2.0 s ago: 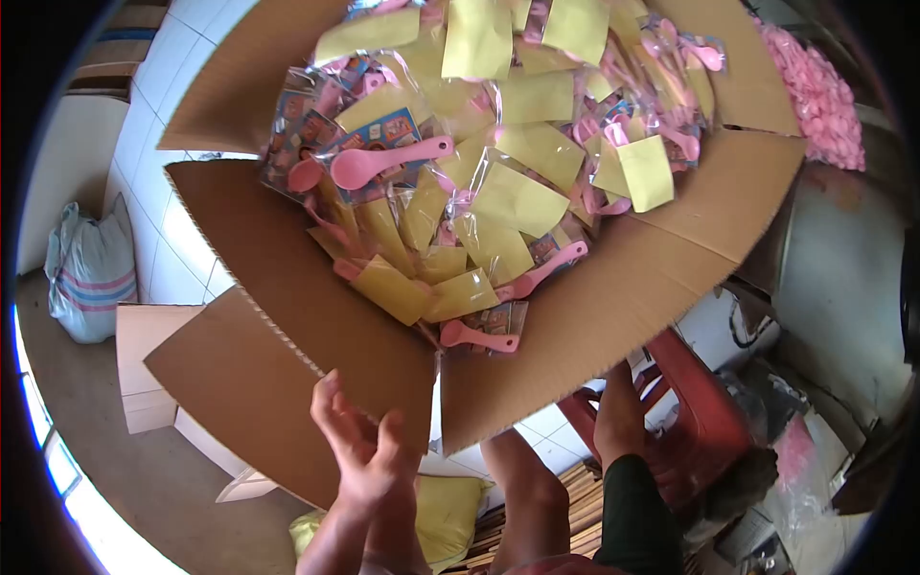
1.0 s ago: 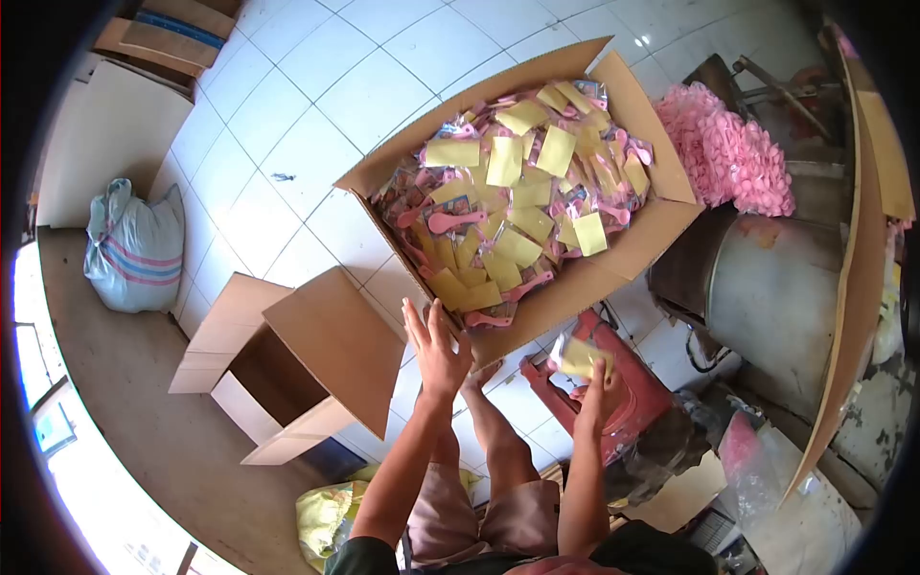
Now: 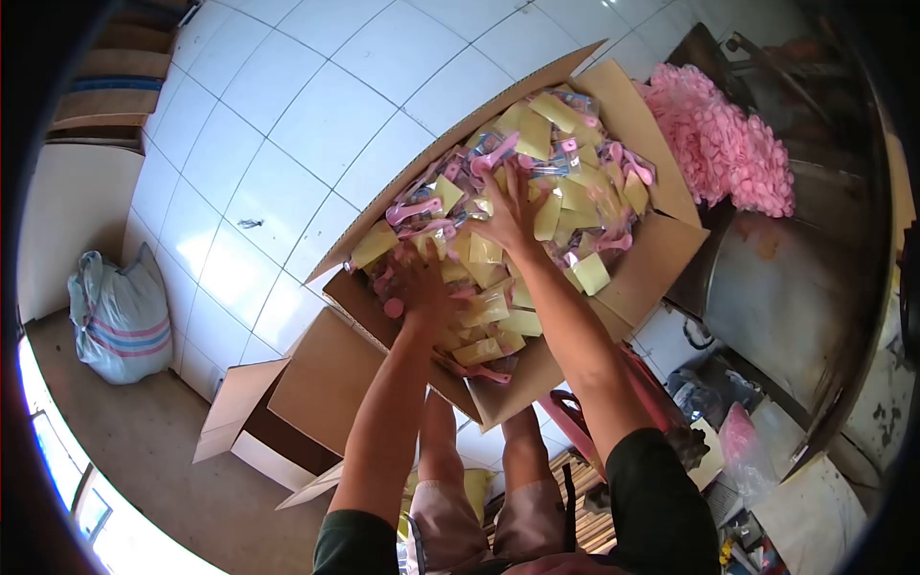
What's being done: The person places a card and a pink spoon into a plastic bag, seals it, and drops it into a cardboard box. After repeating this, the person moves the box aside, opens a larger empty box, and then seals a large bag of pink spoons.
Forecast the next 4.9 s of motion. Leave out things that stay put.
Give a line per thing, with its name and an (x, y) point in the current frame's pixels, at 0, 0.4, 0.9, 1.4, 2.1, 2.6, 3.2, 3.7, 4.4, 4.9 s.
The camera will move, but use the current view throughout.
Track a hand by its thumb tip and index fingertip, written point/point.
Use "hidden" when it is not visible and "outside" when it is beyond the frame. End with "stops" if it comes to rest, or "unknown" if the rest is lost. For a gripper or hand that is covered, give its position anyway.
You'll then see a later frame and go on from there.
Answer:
cardboard box filled with spoon packets: (506, 237) (506, 237) (506, 237) (506, 237) (506, 237) (506, 237) (506, 237) (506, 238) (518, 254) (520, 251)
large empty cardboard box: (290, 414) (290, 414) (290, 414) (290, 414) (290, 414) (290, 414) (290, 414) (301, 432) (217, 322) (312, 82)
left hand: (470, 305)/(429, 244) (509, 282)/(472, 222) (509, 292)/(482, 233) (498, 221)/(453, 188) (509, 293)/(460, 252) (510, 366)/(470, 312) (518, 386)/(495, 336) (373, 454)/(351, 456) (240, 244)/(234, 246) (436, 42)/(398, 25)
right hand: (467, 225)/(485, 171) (582, 185)/(611, 156) (581, 197)/(606, 177) (510, 170)/(531, 129) (494, 227)/(503, 177) (531, 306)/(549, 237) (560, 306)/(604, 262) (517, 381)/(538, 364) (545, 411)/(553, 397) (526, 416)/(537, 405)

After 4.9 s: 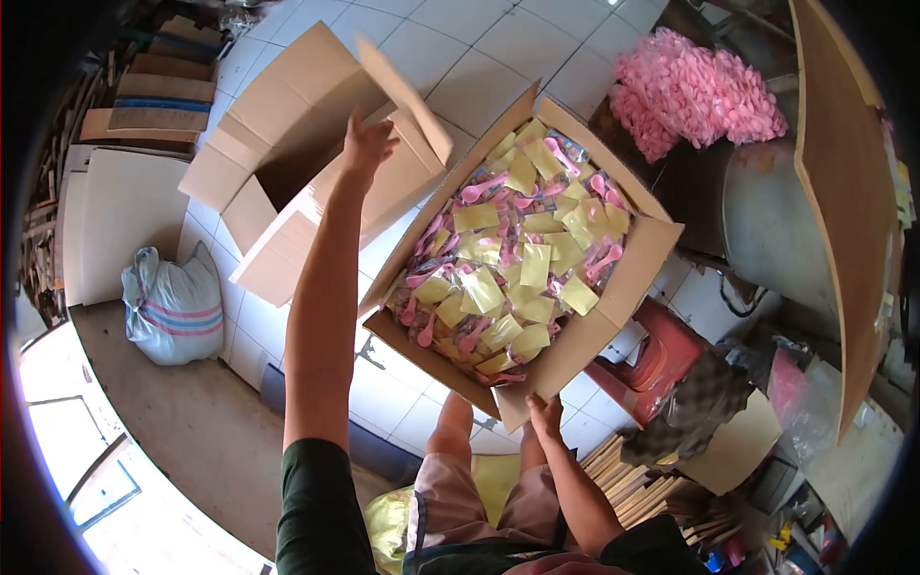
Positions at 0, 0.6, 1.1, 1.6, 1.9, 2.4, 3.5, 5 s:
cardboard box filled with spoon packets: (515, 259) (513, 261) (511, 261) (454, 325) (399, 374) (392, 402) stops
large empty cardboard box: (316, 165) (382, 113) (382, 113) (382, 113) (382, 113) (328, 131) (550, 142) (589, 201)
left hand: (392, 125)/(363, 111) (478, 383)/(465, 384) (455, 404)/(452, 406) (473, 450)/(469, 451) (479, 473)/(475, 475) (451, 514)/(430, 530) (490, 291)/(486, 259) (551, 336)/(548, 328)
right hand: (529, 396)/(540, 387) (629, 276)/(638, 266) (624, 280)/(624, 276) (532, 302)/(538, 305) (430, 322)/(433, 301) (445, 84)/(456, 70) (691, 128)/(707, 121) (653, 264)/(662, 260)

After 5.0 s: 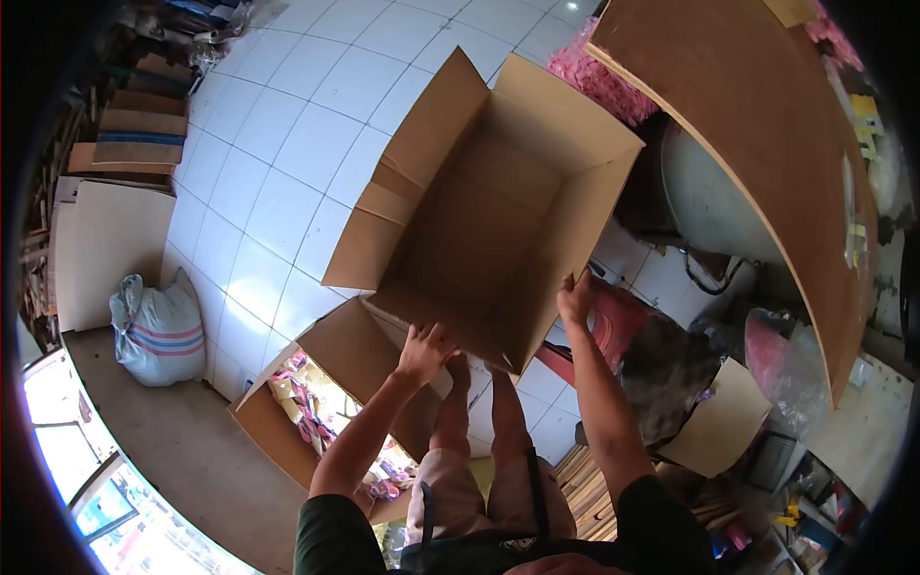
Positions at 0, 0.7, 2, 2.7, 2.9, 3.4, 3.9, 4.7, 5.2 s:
large empty cardboard box: (489, 223) (488, 225) (513, 223) (499, 220) (502, 223) (507, 217) (512, 217) (535, 231) (541, 240)
left hand: (455, 350)/(453, 343) (426, 291)/(416, 270) (404, 257)/(410, 227) (507, 390)/(513, 347) (524, 395)/(526, 364) (519, 374)/(531, 362) (522, 388)/(527, 366) (547, 395)/(546, 379) (545, 400)/(549, 371)
right hand: (567, 275)/(578, 269) (557, 267)/(570, 264) (575, 272)/(582, 269) (566, 269)/(576, 267) (570, 272)/(578, 268) (574, 277)/(583, 273) (571, 275)/(583, 274) (600, 288)/(604, 290) (603, 299)/(625, 293)

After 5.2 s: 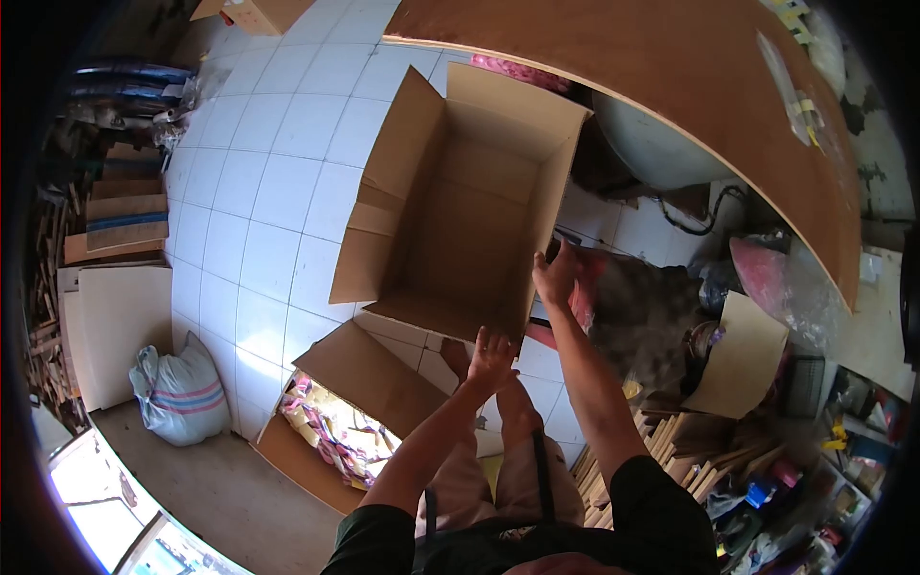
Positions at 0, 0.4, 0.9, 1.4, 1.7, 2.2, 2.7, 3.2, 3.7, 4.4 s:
large empty cardboard box: (460, 213) (498, 225) stops
red plastic stool with foam cushion: (621, 313) (621, 313) (618, 324) (631, 332) (638, 333) (656, 333) stops
left hand: (517, 374)/(512, 343) (473, 396)/(468, 370) (626, 369)/(603, 338) (636, 360)/(602, 333) (627, 361)/(592, 333) (626, 358)/(597, 317) (805, 99)/(797, 65) unknown
right hand: (541, 253)/(565, 242) (566, 390)/(574, 374) (687, 343)/(688, 336) (684, 368)/(666, 365) (685, 368)/(667, 367) (715, 364)/(729, 358) (868, 231)/(869, 220) (850, 218)/(852, 195) (852, 221)/(855, 198) (858, 222)/(860, 198)

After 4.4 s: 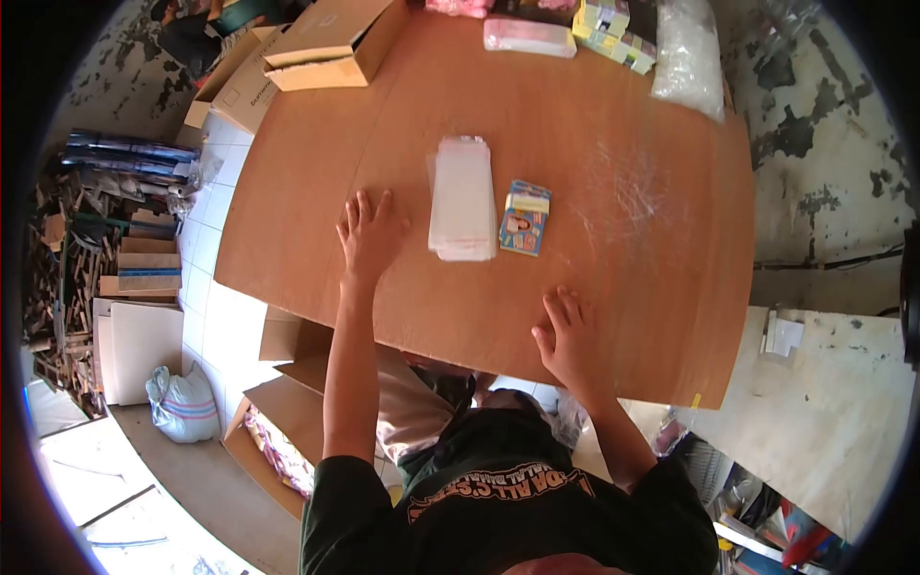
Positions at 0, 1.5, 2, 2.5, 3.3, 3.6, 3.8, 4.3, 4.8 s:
clear bag of pink spoons: hidden hidden outside outside outside hidden outside (430, 68) (462, 75)
left hand: (403, 223)/(384, 193) (399, 204)/(380, 184) (396, 217)/(379, 186) (401, 237)/(382, 192) (396, 225)/(378, 186) (394, 235)/(378, 188) stops
right hand: (540, 329)/(553, 296) outside unknown

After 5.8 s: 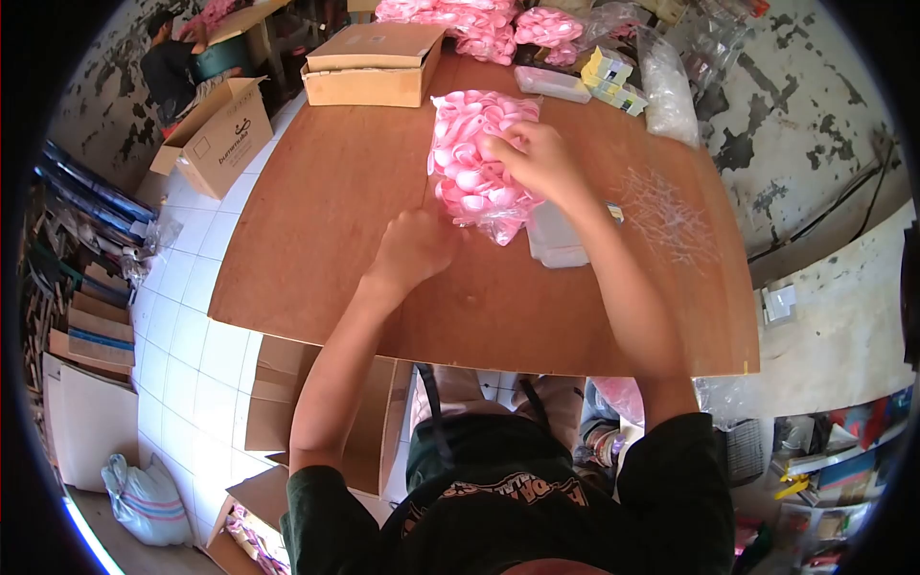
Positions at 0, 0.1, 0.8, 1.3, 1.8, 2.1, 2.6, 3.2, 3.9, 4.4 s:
clear bag of pink spoons: (482, 161) (484, 159) (500, 164) (491, 172) (487, 172) (496, 174) (498, 178) stops
left hand: (460, 237)/(450, 218) (453, 231)/(439, 206) (483, 230)/(471, 224) (485, 238)/(485, 223) (478, 242)/(477, 230) (490, 244)/(488, 233) (498, 245)/(506, 228) (498, 249)/(501, 239) (488, 252)/(490, 244) (489, 258)/(502, 244)
right hand: (486, 154)/(510, 157) (514, 177)/(523, 172) (531, 208)/(534, 206) (521, 219)/(525, 214) (506, 246)/(515, 232) (505, 252)/(513, 240) (523, 245)/(524, 245) (524, 250)/(529, 250) (520, 257)/(526, 254) (521, 256)/(529, 253)

